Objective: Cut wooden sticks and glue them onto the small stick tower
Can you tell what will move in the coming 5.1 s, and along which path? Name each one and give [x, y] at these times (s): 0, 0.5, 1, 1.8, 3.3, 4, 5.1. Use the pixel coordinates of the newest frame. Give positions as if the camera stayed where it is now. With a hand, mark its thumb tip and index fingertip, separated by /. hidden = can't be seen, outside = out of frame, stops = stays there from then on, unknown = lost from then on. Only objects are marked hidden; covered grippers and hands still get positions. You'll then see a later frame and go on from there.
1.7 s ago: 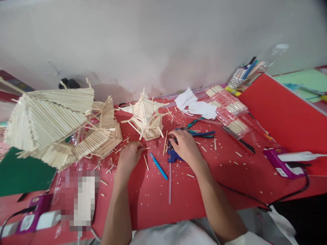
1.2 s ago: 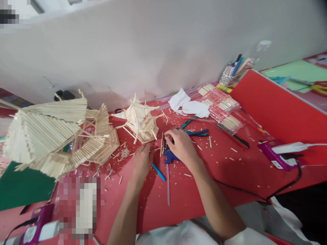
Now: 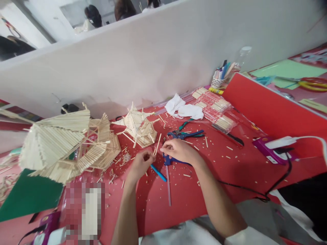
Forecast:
blue-handled cutting pliers: [184, 135] [184, 135] [184, 135] [184, 135] [184, 135] [177, 141] [170, 153]
long wooden stick: [158, 144] [158, 147] [156, 148] [156, 149] [154, 151] [154, 150] [153, 155]
short wooden stick: [154, 152] [156, 150] [157, 155] [157, 155] [156, 158] [156, 158] [154, 161]
left hand: [156, 155]/[153, 160] [159, 154]/[158, 158] [161, 156]/[159, 156] [161, 156]/[159, 157] [161, 159]/[158, 162] [161, 160]/[157, 163] [158, 164]/[155, 165]
right hand: [160, 149]/[163, 153] [155, 152]/[157, 151] [155, 153]/[156, 151] [154, 152]/[156, 151] [160, 146]/[160, 144] [179, 150]/[180, 133] [173, 156]/[177, 159]

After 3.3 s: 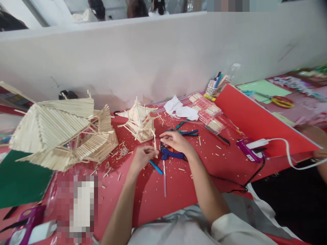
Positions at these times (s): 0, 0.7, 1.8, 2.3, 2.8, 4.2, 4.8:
blue-handled cutting pliers: [183, 133] [175, 138] [170, 147] [168, 148] stops
left hand: [162, 152]/[157, 155] [161, 153]/[156, 156] [158, 157]/[154, 158] stops
right hand: [160, 141]/[159, 139] [176, 147]/[177, 131] [173, 150]/[175, 153] [170, 152]/[170, 154] [170, 153]/[169, 154] stops

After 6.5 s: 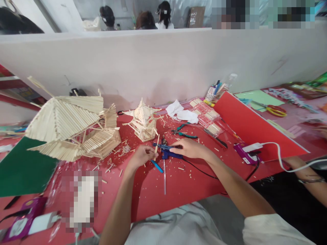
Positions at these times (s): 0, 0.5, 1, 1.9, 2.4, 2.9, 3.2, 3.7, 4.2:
blue-handled cutting pliers: [168, 147] [168, 148] [168, 147] [167, 147] [168, 148] [168, 148] [165, 151] [159, 155] [155, 155]
short wooden stick: [155, 153] [155, 154] [155, 154] [155, 154] [155, 154] [148, 151] [148, 154] [147, 162] [142, 163]
left hand: [160, 155]/[155, 157] [160, 155]/[155, 157] [160, 156]/[155, 157] [160, 156]/[155, 158] [160, 156]/[155, 158] [150, 155]/[148, 156] [139, 153]/[139, 150] [150, 161]/[153, 150] [146, 159]/[149, 151]
right hand: [170, 151]/[169, 151] [170, 151]/[169, 152] [170, 151]/[169, 152] [170, 151]/[169, 152] [170, 151]/[170, 152] [170, 151]/[171, 153] [168, 155]/[166, 155] [162, 159]/[162, 160] [157, 158]/[163, 157]

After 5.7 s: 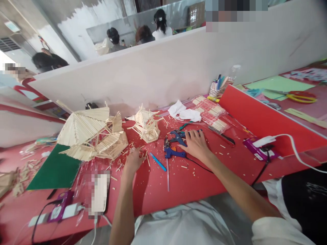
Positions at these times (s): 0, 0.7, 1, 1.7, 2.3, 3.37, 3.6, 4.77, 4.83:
short wooden stick: hidden [144, 149] [146, 151] [149, 152] [149, 153] stops
left hand: [143, 157]/[143, 152] [147, 154]/[144, 152] [149, 154]/[148, 151] [148, 151]/[150, 148] [149, 151]/[149, 149] [110, 181]/[105, 169] [98, 186]/[95, 177] [95, 200]/[92, 204] [97, 200]/[91, 203]
right hand: [180, 144]/[186, 132] [146, 151]/[142, 146] [147, 152]/[144, 147] [148, 153]/[150, 147] [148, 153]/[150, 148] stops

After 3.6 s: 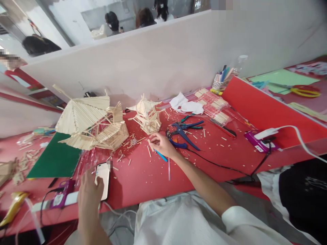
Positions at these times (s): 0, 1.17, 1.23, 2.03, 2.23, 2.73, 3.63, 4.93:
left hand: [99, 176]/[96, 166] [97, 189]/[93, 192] [98, 188]/[92, 192] [88, 190]/[95, 183] [87, 194]/[98, 180] [90, 193]/[96, 180] [153, 145]/[152, 135] [152, 144]/[151, 135]

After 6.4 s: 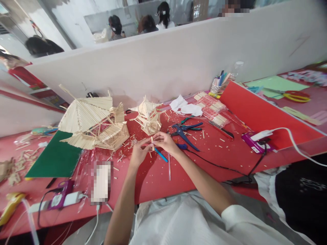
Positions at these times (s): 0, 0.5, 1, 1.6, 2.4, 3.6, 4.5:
blue-handled cutting pliers: [181, 131] [181, 131] [181, 131] [181, 131] [181, 131] [179, 131] [160, 142]
short wooden stick: [152, 144] [152, 143] [152, 144] [152, 144] [151, 144] [141, 142] [147, 142]
left hand: [154, 144]/[153, 138] [154, 145]/[154, 140] [153, 145]/[154, 141] [153, 145]/[152, 143] [152, 148]/[149, 146] [138, 145]/[139, 145] [149, 143]/[151, 144]
right hand: [151, 143]/[153, 139] [151, 143]/[154, 139] [151, 143]/[153, 140] [151, 143]/[152, 141] [150, 144]/[151, 141] [180, 135]/[182, 126] [161, 142]/[161, 147]

